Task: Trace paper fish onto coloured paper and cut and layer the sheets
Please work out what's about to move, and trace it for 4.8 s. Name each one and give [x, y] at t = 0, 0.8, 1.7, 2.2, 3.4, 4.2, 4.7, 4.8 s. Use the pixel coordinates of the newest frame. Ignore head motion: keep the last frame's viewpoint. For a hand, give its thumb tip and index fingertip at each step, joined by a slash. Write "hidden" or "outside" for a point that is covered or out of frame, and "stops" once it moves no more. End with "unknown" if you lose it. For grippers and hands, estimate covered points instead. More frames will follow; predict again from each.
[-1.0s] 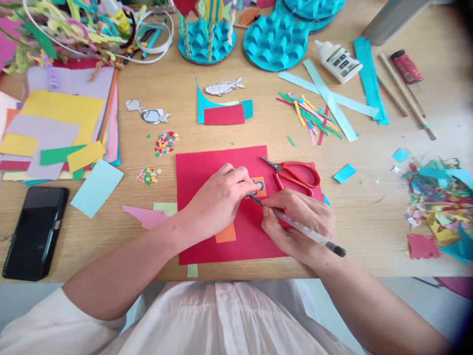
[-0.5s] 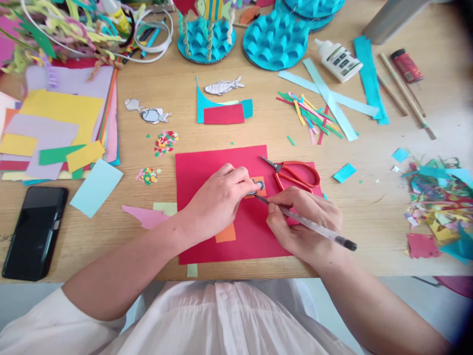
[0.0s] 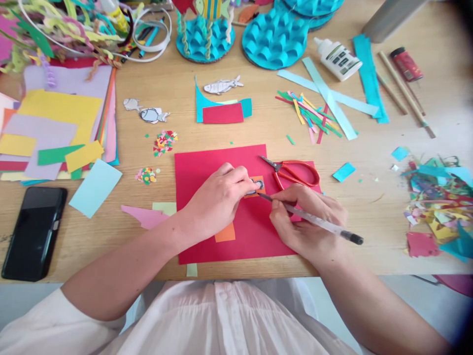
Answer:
clear pen with black cap: [310, 218] [307, 215] [313, 220] [297, 203] [287, 196] [258, 156] [247, 160] [246, 160]
white paper fish template: [256, 186] [255, 187] [255, 187] [253, 186] [243, 186] [237, 187] stops
left hand: [245, 190]/[259, 190] [244, 190]/[258, 189] [246, 189]/[259, 190] [241, 189]/[255, 190] [282, 228]/[262, 193] [284, 229]/[260, 194] [281, 227]/[258, 194] [281, 227]/[257, 195]
right hand: [279, 200]/[276, 207] [279, 198]/[274, 203] [281, 202]/[277, 208] [278, 190]/[266, 181] [272, 192]/[264, 188] [221, 169]/[233, 174] [219, 174]/[230, 184] [218, 175]/[229, 184]

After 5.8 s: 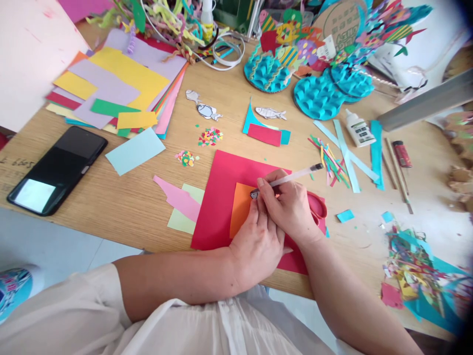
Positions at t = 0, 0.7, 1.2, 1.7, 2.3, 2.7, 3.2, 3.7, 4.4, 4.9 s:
left hand: [289, 242]/[275, 212] [287, 242]/[276, 212] [287, 243]/[277, 211] [288, 243]/[278, 212] [287, 243]/[277, 213] [287, 244]/[276, 214] [293, 254]/[280, 213] [291, 251]/[276, 218] [290, 252]/[272, 225] [291, 253]/[273, 226]

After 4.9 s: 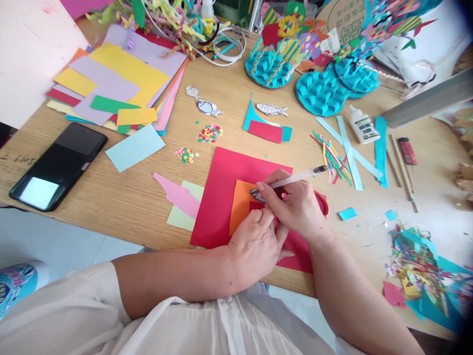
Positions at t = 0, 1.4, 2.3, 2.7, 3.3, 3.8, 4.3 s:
clear pen with black cap: [293, 179] [376, 178] [344, 188] [295, 196] [282, 189] [282, 188] [404, 221]
white paper fish template: [258, 195] [263, 194] [268, 199] [268, 199] [263, 195] [264, 197] [356, 200]
left hand: [291, 250]/[273, 223] [290, 246]/[275, 212] [265, 204]/[261, 194] [233, 205]/[240, 207] [239, 209]/[239, 211] stops
right hand: [259, 186]/[261, 192] [339, 155]/[322, 158] [312, 170]/[307, 168] [276, 203]/[273, 191] [268, 202]/[263, 188] [267, 200]/[263, 188] [351, 203]/[352, 194]

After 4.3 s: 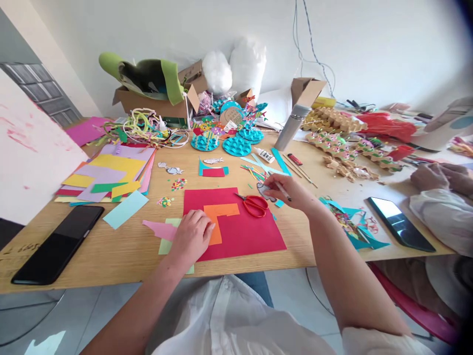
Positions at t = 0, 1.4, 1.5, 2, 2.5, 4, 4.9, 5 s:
clear pen with black cap: [282, 190] hidden hidden [246, 180] stops
white paper fish template: [265, 190] [214, 161] stops
red-handled scissors: [252, 204] [252, 204] [252, 204] [252, 204] [256, 199] [245, 215] [229, 208] [229, 208]
orange paper sheet: [214, 219] [214, 219] [214, 219] [214, 219] [214, 219] [209, 192] [210, 196] [210, 196]
left hand: [210, 224]/[210, 227] [211, 224]/[212, 227] [212, 224]/[212, 227] [210, 224]/[212, 227] [208, 225]/[210, 223] [204, 188]/[197, 184] [206, 188]/[201, 185] [206, 189]/[201, 185]
right hand: [263, 192]/[265, 189] [220, 160]/[214, 156] [228, 162]/[221, 159] [253, 194]/[252, 195] [261, 201]/[259, 204] [230, 215]/[243, 221] [217, 209]/[232, 214] [216, 208]/[232, 214]

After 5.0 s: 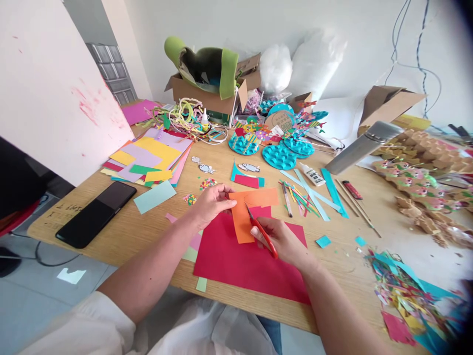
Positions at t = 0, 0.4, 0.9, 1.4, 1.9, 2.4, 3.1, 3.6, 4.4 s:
orange paper sheet: [242, 212] [242, 214] [240, 216] [239, 218] [240, 219] [241, 218] [241, 219] [241, 221] [241, 223]

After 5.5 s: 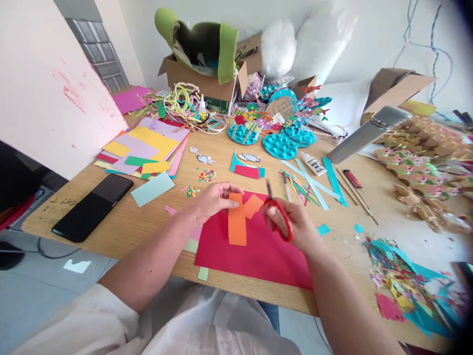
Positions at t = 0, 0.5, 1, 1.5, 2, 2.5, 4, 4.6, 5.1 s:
red-handled scissors: [277, 212] [271, 244] stops
orange paper sheet: [236, 219] [226, 212] [228, 218] [228, 218] [230, 220] [231, 223] stops
small orange paper piece: [252, 205] [252, 205] [251, 206] [250, 206] [252, 192] [248, 163] [244, 169] stops
left hand: [242, 207]/[242, 196] [233, 196]/[235, 188] [235, 201]/[239, 192] [235, 200]/[239, 192] [237, 201]/[242, 194] [239, 203]/[242, 197] stops
right hand: [262, 209]/[269, 220] [278, 247]/[277, 248] [262, 208]/[250, 197] [261, 208]/[256, 203] [264, 198]/[263, 193] [254, 172]/[256, 165] [250, 177]/[251, 172] [252, 177]/[250, 177] [255, 178]/[251, 177]

